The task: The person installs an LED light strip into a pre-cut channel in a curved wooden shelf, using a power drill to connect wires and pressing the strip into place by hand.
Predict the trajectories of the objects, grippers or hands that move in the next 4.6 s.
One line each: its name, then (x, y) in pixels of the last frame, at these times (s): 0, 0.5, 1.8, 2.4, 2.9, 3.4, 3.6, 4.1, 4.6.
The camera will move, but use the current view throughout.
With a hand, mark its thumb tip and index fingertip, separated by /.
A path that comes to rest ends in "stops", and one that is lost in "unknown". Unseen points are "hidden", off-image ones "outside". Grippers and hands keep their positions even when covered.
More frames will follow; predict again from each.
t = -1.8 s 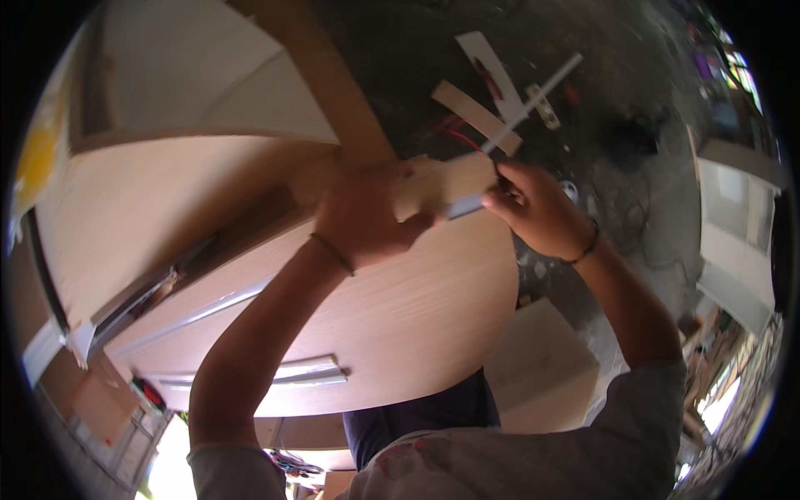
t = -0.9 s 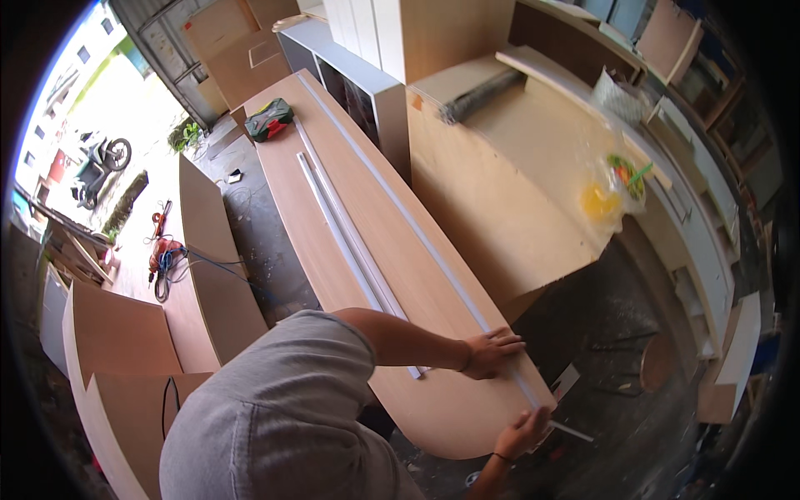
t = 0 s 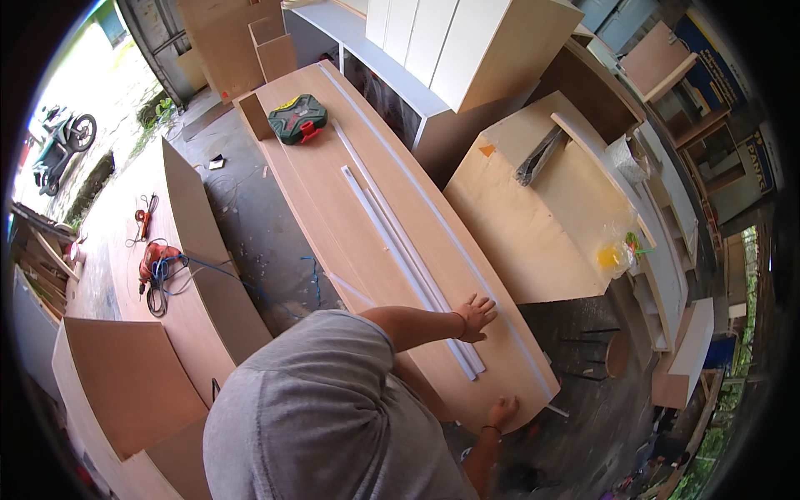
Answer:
left hand: (481, 339)/(494, 314) (403, 300)/(409, 270) (357, 136)/(352, 123) (354, 134)/(358, 121) (342, 131)/(349, 125) (348, 298)/(374, 295) (357, 317)/(381, 308) (394, 389)/(413, 381) (417, 404)/(423, 393)
right hand: (500, 397)/(514, 396) (438, 422)/(456, 423) (346, 415)/(348, 417) (317, 435)/(323, 440) (312, 390)/(313, 397) (313, 404)/(311, 405) (337, 429)/(332, 427) (365, 451)/(362, 450) (382, 470)/(375, 468)

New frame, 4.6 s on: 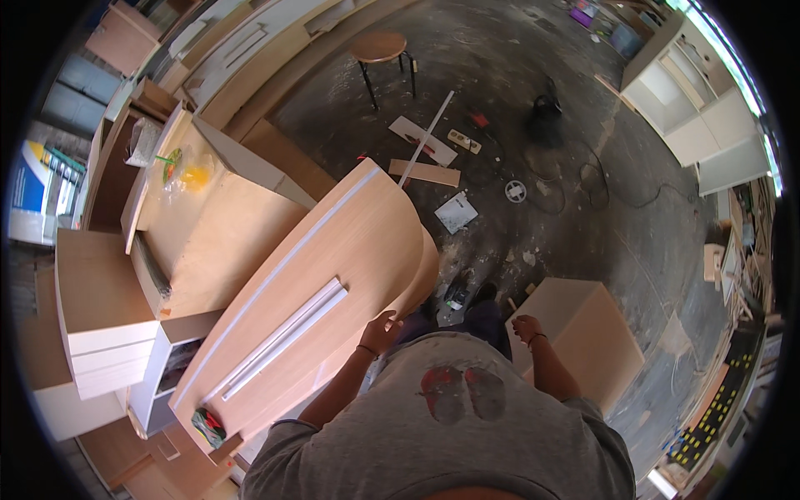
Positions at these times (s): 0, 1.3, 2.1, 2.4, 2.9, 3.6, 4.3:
black cordless drill: (458, 292) (458, 292) (452, 304) (479, 290) (534, 316) (562, 335) (564, 337)
black and green battery pack: hidden hidden (447, 305) (503, 305) (569, 336) (587, 312) (582, 309)
left hand: (400, 322)/(393, 311) (518, 315)/(516, 323) (587, 233)/(587, 249) (570, 287)/(568, 288) (554, 365)/(549, 354) (588, 336)/(577, 332) (585, 333)/(574, 331)
right hand: (512, 321)/(512, 325) (491, 247)/(485, 242) (466, 294)/(448, 293) (475, 279)/(466, 281) (514, 303)/(513, 311) (535, 336)/(534, 336) (533, 339)/(530, 334)

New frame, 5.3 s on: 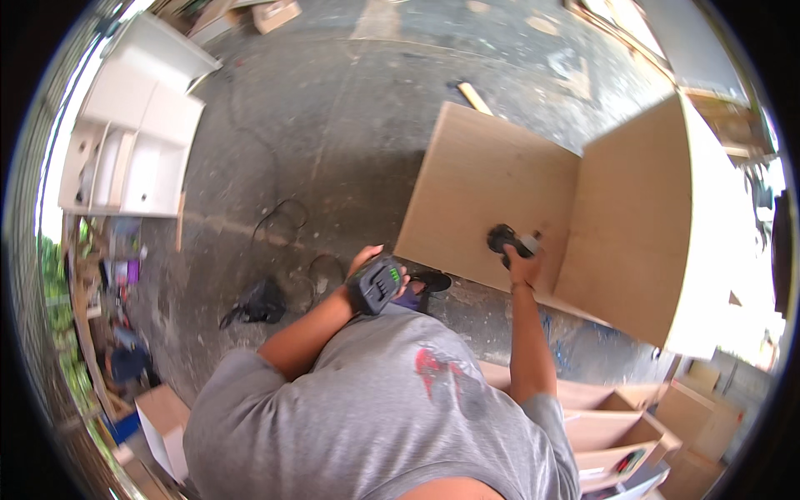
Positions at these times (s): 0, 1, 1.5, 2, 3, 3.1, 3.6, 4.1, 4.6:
black cordless drill: (510, 244) (465, 192) stops
black and green battery pack: (378, 284) (396, 288) (385, 385) (387, 437) (345, 460) (345, 461) (351, 460) (346, 466) (344, 468)
left hand: (376, 246)/(400, 264) (421, 269)/(423, 298) (402, 387)/(399, 387) (397, 443)/(400, 436) (357, 466)/(356, 456) (358, 467)/(356, 457) (354, 462)/(366, 449) (343, 468)/(353, 454) (348, 469)/(353, 463)
right hand: (510, 247)/(533, 244) (421, 387)/(431, 389) (326, 397)/(329, 395) (356, 471)/(363, 470) (358, 481)/(364, 474) (358, 481)/(365, 475) (357, 479)/(361, 476) (364, 478)/(365, 475) (361, 480)/(369, 475)

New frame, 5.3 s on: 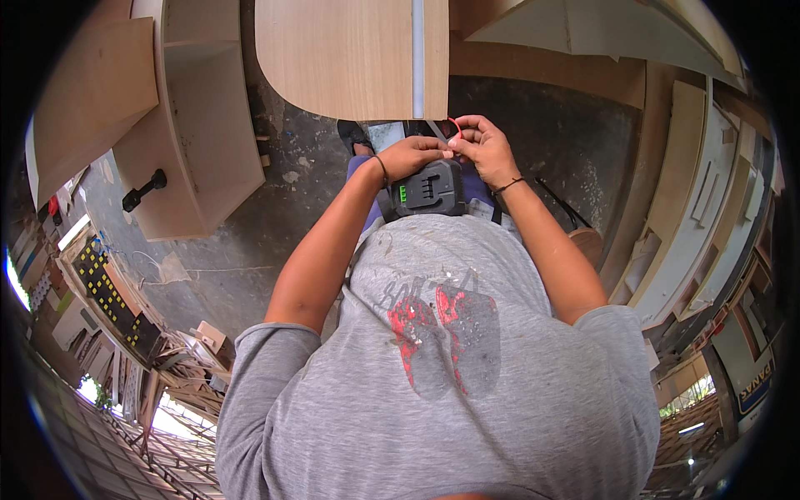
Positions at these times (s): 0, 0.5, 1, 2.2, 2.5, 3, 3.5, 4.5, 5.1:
black and green battery pack: (426, 190) (427, 187) (423, 185) (423, 181) (419, 178) (406, 177) (414, 172) (420, 173) (421, 170)
left hand: (444, 153)/(450, 160) (446, 155)/(446, 162) (436, 149)/(436, 157) (426, 147)/(426, 154) (421, 141)/(420, 150) (395, 131)/(406, 157) (411, 125)/(409, 153) (420, 128)/(413, 151) (437, 143)/(422, 144)
right hand: (453, 140)/(454, 124) (450, 143)/(452, 128) (444, 146)/(443, 149) (466, 144)/(468, 143) (456, 144)/(454, 145) (456, 124)/(455, 129) (448, 133)/(446, 137) (447, 146)/(445, 148) (444, 139)/(443, 142)

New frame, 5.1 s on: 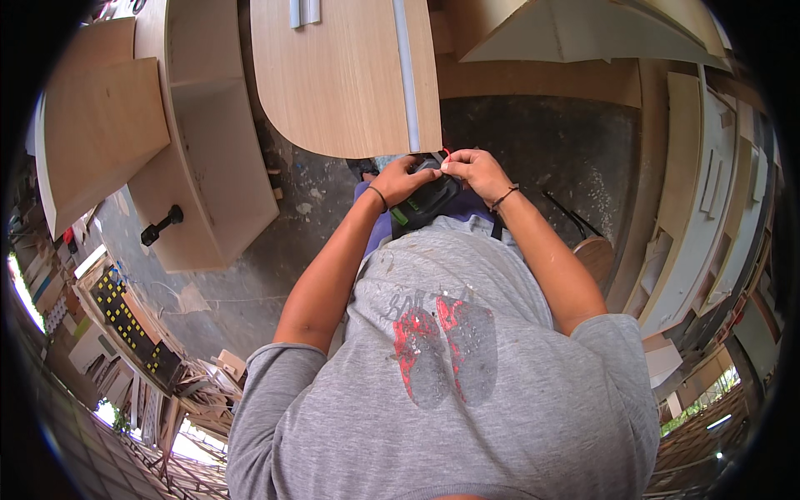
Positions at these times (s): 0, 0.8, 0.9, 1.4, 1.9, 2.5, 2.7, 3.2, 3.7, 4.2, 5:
left hand: (437, 170)/(424, 172) (442, 170)/(423, 167) (443, 169)/(420, 168) (443, 169)/(421, 168) (442, 170)/(417, 169) (429, 156)/(425, 167) (430, 154)/(428, 161) (433, 158)/(428, 163) (436, 166)/(425, 167) (439, 168)/(423, 165) (429, 156)/(434, 159)

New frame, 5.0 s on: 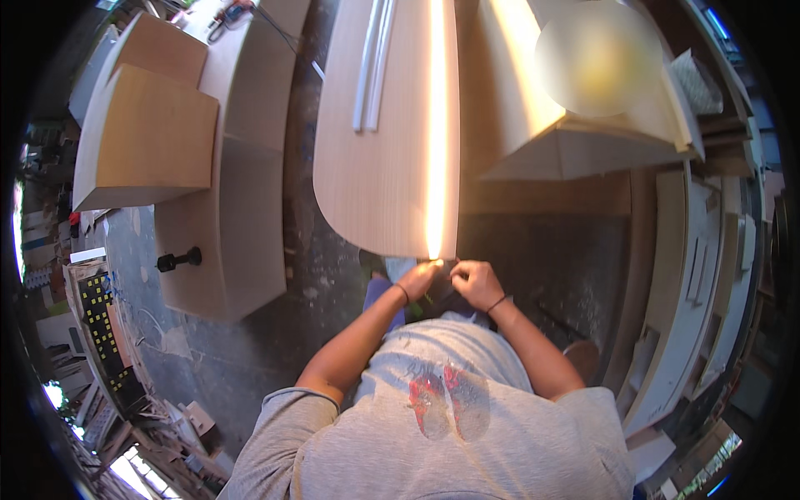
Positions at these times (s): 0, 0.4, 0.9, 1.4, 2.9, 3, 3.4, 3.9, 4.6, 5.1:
black and green battery pack: (428, 294) (428, 284) (431, 273) (413, 283) (351, 288) (349, 295) (342, 262) (348, 263) (355, 265) (385, 274)
red and black lead wire: (455, 262) (453, 264) (446, 264) (468, 254) (473, 261) stops
long white plastic diffuser strip: hidden hidden hidden (469, 310) (469, 310) (469, 310) (469, 310) (445, 301) (417, 277) (415, 285)
left hand: (439, 263)/(442, 266) (441, 251)/(443, 261) (440, 248)/(438, 256) (409, 260)/(399, 267) (358, 279)/(359, 266) (356, 287)/(356, 275) (354, 257)/(341, 246) (370, 196)/(372, 184) (363, 255)/(357, 240) (393, 260)/(390, 250)
right hand: (456, 276)/(454, 275) (454, 269)/(452, 265) (451, 266)/(448, 262) (466, 249)/(463, 247) (407, 362)/(409, 361) (409, 358)/(411, 357) (437, 284)/(450, 277) (438, 289)/(445, 283) (413, 274)/(419, 268) (443, 257)/(455, 251)

